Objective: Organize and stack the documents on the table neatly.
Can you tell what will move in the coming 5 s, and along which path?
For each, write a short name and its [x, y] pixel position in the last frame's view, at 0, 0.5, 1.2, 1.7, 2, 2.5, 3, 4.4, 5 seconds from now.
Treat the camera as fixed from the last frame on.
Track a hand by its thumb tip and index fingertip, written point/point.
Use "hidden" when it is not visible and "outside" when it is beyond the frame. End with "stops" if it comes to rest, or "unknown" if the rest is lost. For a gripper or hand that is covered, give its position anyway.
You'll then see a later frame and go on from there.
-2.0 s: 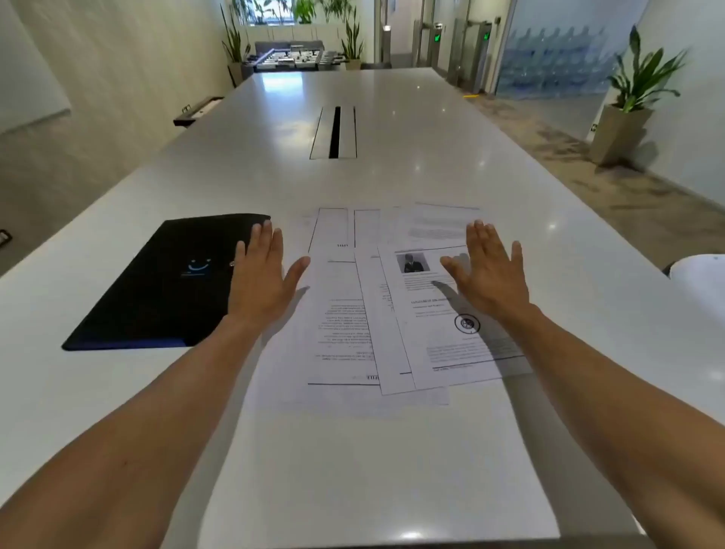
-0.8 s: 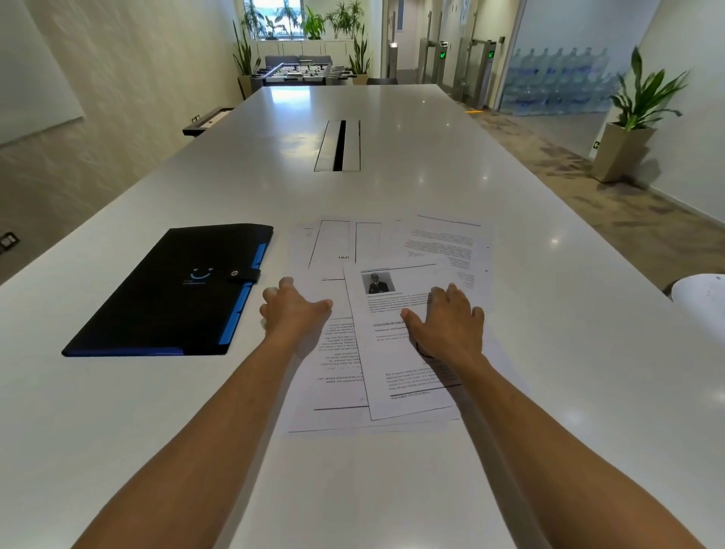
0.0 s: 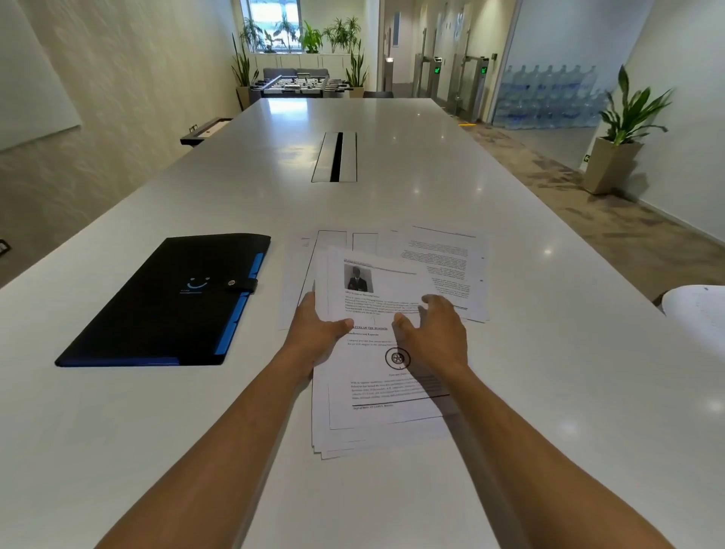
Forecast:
stack of printed documents: [379, 345] [381, 261] [380, 246] [378, 239] [383, 243] [414, 292] [407, 297] [406, 295] [399, 297]
bordered chapter title pages: [334, 243] [334, 243] [334, 243] [334, 243] [334, 243] [334, 243] [339, 245] [337, 213] [293, 127]
left hand: [354, 322]/[337, 298] [337, 251]/[320, 223] [340, 251]/[321, 232] [330, 250]/[318, 232] [329, 240]/[316, 229] [321, 288]/[278, 274] [341, 286]/[283, 253] [308, 244]/[291, 225] [268, 149]/[243, 123]
right hand: [399, 312]/[423, 295] [431, 251]/[433, 232] [417, 272]/[433, 242] [420, 267]/[428, 247] [425, 266]/[434, 253] [445, 299]/[455, 281] [449, 303]/[452, 289] [444, 302]/[449, 290] [437, 302]/[443, 288]

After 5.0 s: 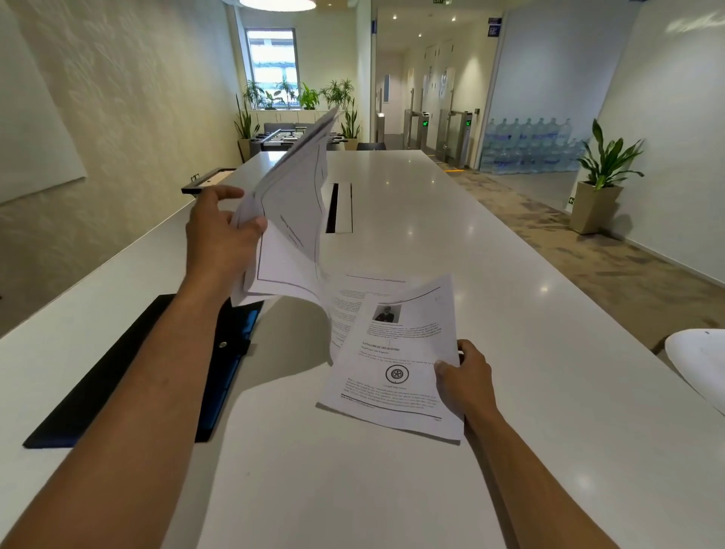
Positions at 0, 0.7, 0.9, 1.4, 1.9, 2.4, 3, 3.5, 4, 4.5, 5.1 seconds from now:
stack of printed documents: [399, 357] [398, 377] [396, 376] [398, 362] [398, 262] [387, 290] [390, 300] [410, 361] [405, 371] stops
bordered chapter title pages: [289, 215] [392, 368] [396, 371] [398, 359] [398, 267] [386, 290] [390, 300] [410, 361] [405, 371] stops
printed text pages: [357, 300] [357, 300] [357, 300] [357, 300] [357, 300] [357, 300] [357, 300] [357, 300] [350, 305] [344, 300] [364, 219]
left hand: [265, 217]/[241, 193] [343, 368]/[320, 343] [346, 366]/[339, 351] [351, 341]/[332, 332] [326, 254]/[301, 223] [343, 276]/[323, 249] [339, 290]/[325, 273] [331, 331]/[287, 324] [338, 344]/[296, 321] [306, 323]/[300, 313] [316, 263]/[299, 251]
right hand: [439, 362]/[444, 348] [467, 335]/[444, 352] [443, 344]/[449, 351] [439, 358]/[444, 328] [444, 278]/[462, 240] [423, 300]/[438, 269] [428, 316]/[435, 292] [442, 364]/[452, 340] [441, 372]/[449, 355] stops

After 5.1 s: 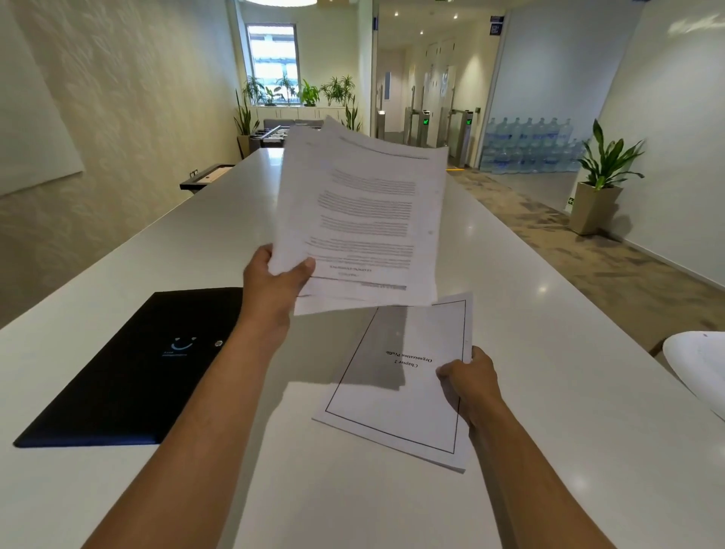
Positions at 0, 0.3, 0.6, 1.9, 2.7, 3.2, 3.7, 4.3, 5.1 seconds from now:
stack of printed documents: [402, 376] [399, 386] [396, 372] [375, 298] [379, 298] [373, 296] [379, 294] [379, 292] [372, 275]
printed text pages: [360, 221] [387, 342] [390, 369] hidden hidden hidden hidden hidden hidden
left hand: [313, 263]/[296, 250] [341, 358]/[328, 339] [350, 384]/[339, 358] [326, 288]/[304, 261] [337, 288]/[324, 263] [328, 304]/[321, 286] [335, 313]/[326, 291] [342, 308]/[337, 298] [362, 298]/[350, 278]
right hand: [440, 372]/[449, 355] [466, 340]/[452, 364] [442, 360]/[449, 358] [411, 304]/[421, 274] [416, 304]/[423, 274] [416, 314]/[427, 294] [418, 323]/[428, 302] [416, 321]/[419, 300] [426, 322]/[435, 300]

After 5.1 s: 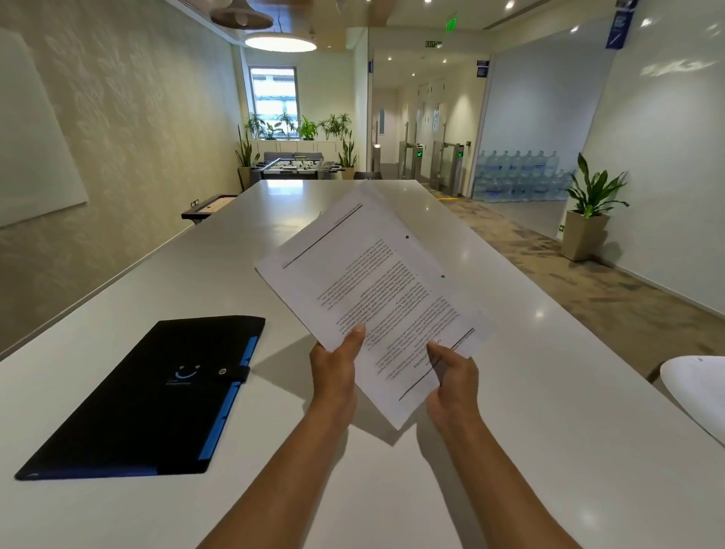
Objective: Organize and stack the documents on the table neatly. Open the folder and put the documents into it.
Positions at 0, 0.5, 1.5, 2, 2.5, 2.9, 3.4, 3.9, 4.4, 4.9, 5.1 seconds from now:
stack of printed documents: [374, 303] [392, 348] [379, 336] [378, 320] [389, 318] [385, 323] [372, 310] [372, 323] [364, 384] [363, 404] [361, 405]
left hand: [366, 325]/[353, 306] [323, 326]/[295, 306] [320, 334]/[302, 317] [310, 318]/[301, 305] [337, 350]/[317, 332] [326, 319]/[287, 294] [331, 301]/[324, 286] [328, 327]/[318, 313] [330, 366]/[317, 346] [320, 387]/[304, 361] [310, 381]/[301, 366]
right hand: [427, 348]/[435, 327] [454, 342]/[452, 324] [436, 347]/[440, 324] [450, 323]/[475, 307] [421, 335]/[437, 314] [404, 320]/[409, 297] [406, 313]/[415, 289] [403, 337]/[417, 318] [402, 375]/[408, 356] [400, 392]/[409, 378] [404, 389]/[416, 377]

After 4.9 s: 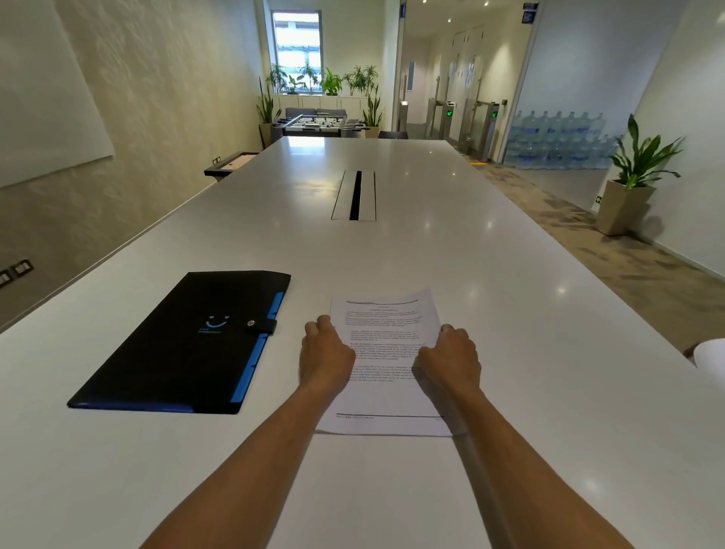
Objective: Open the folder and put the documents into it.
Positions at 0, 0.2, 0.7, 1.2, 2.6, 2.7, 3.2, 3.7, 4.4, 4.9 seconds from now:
black and blue folder: [193, 340] [193, 340] [193, 340] [187, 346] [187, 349] [186, 349] [191, 342] [212, 336] [255, 336] [255, 349]
left hand: [345, 343]/[329, 317] [336, 337]/[327, 323] [249, 324]/[246, 309] [247, 346]/[242, 323] [274, 346]/[265, 324] [277, 340]/[274, 326] [271, 320]/[252, 315] [288, 335]/[242, 285] [266, 296]/[269, 250] [333, 343]/[299, 344]
right hand: [425, 354]/[434, 341] [430, 351]/[442, 340] [353, 325]/[356, 308] [261, 342]/[267, 336] [293, 326]/[295, 320] [292, 326]/[294, 317] [297, 322]/[293, 313] [310, 317]/[306, 309] [329, 328]/[327, 315] [401, 341]/[417, 326]

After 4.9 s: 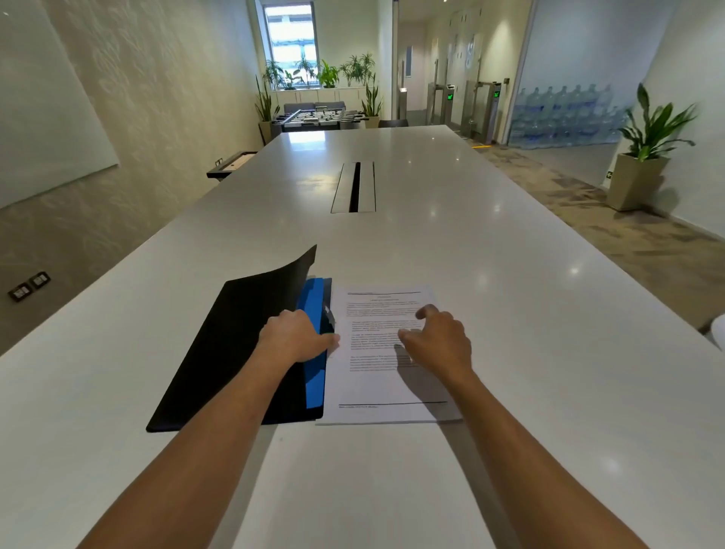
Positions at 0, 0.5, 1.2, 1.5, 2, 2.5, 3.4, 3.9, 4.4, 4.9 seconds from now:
black and blue folder: [255, 345] [255, 347] [254, 349] [254, 344] [261, 343] [276, 344] [329, 346] [331, 348] [335, 348] [339, 349]
stack of printed documents: [387, 351] [391, 352] [393, 343] [412, 281] [359, 298] [361, 312] [369, 380] [383, 391] [391, 400] hidden
left hand: [334, 335]/[301, 338] [342, 354]/[306, 339] [338, 353]/[299, 340] [294, 324]/[291, 329] [308, 312]/[306, 316] [325, 314]/[322, 316] [364, 300]/[360, 304] [380, 306]/[377, 294] [383, 307]/[388, 292] [395, 319]/[395, 297]
right hand: [401, 329]/[418, 314] [429, 334]/[443, 333] [434, 336]/[434, 323] [454, 283]/[462, 263] [388, 293]/[390, 275] [390, 304]/[388, 287] [344, 325]/[355, 311] [371, 313]/[379, 301] [369, 324]/[373, 318] [422, 319]/[427, 298]

